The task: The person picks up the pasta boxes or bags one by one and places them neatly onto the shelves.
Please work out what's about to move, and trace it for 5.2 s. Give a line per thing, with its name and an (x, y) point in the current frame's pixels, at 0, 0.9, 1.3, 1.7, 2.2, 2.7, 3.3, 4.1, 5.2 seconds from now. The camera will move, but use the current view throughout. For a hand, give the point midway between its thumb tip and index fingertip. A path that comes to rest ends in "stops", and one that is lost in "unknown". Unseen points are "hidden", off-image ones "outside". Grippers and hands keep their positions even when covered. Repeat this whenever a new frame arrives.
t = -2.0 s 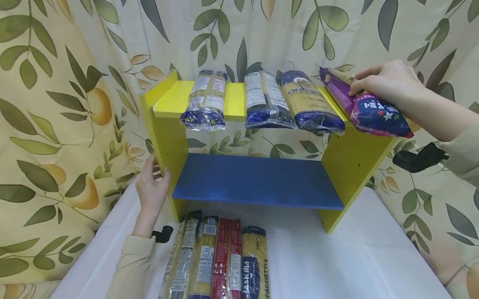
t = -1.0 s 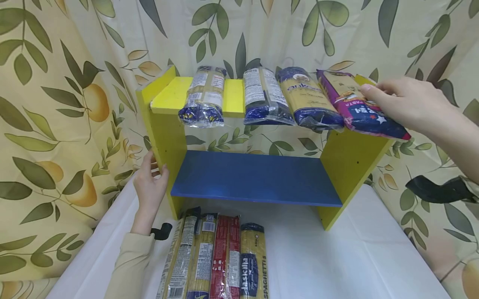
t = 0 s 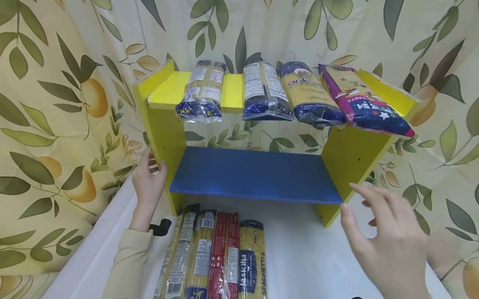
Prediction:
yellow La Sicilia spaghetti pack: (252, 262) (252, 262) (252, 262) (252, 261) (251, 259) (242, 260) (238, 224) (213, 169) (204, 172)
right hand: (355, 196) (255, 263) (254, 260) (256, 259) (257, 259) (251, 262) (241, 205) (223, 154) (223, 167)

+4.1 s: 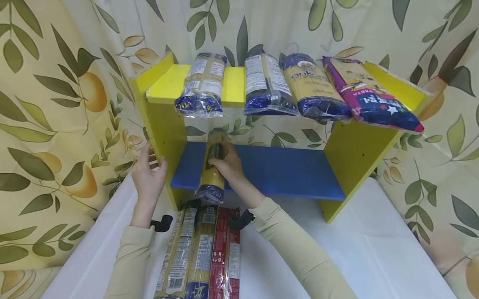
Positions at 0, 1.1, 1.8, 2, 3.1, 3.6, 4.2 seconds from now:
yellow La Sicilia spaghetti pack: (214, 165) (205, 168) stops
right hand: (224, 150) (224, 163) (235, 195) (238, 204) (235, 244) (229, 244) (232, 243)

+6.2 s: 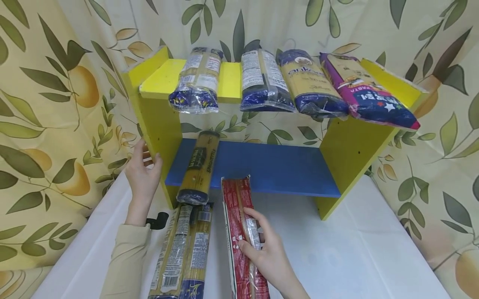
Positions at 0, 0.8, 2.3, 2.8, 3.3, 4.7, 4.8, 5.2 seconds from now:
red spaghetti pack: (242, 237) (239, 184) (236, 168) stops
right hand: (249, 224) (248, 169) (245, 160) (252, 186) (240, 228) (209, 238) stops

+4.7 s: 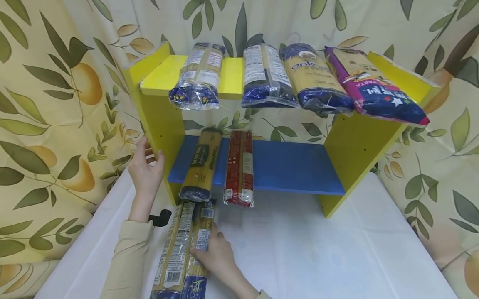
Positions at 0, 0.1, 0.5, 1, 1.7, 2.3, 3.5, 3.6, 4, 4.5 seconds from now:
spaghetti pack with blue star-patterned end: (201, 246) (200, 246) (201, 246) (219, 250) (259, 259) (290, 259) (277, 167) (274, 165) (271, 168) (272, 169)
right hand: (212, 235) (212, 235) (214, 235) (234, 240) (275, 253) (306, 247) (286, 148) (284, 148) (283, 151) (287, 168)

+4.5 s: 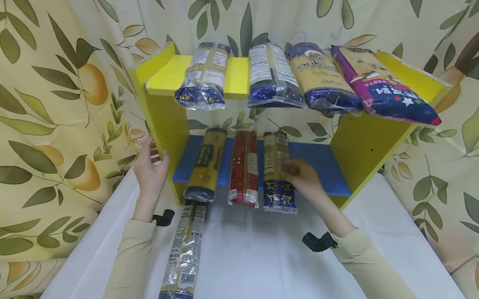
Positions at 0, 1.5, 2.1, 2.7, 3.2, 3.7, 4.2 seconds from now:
clear spaghetti pack with navy ends and white labels: (186, 247) (186, 247) (186, 248) (187, 249) (198, 255) (221, 262) (239, 275)
right hand: (292, 168) (220, 245) (195, 232) (195, 234) (202, 244) (223, 257) (245, 273)

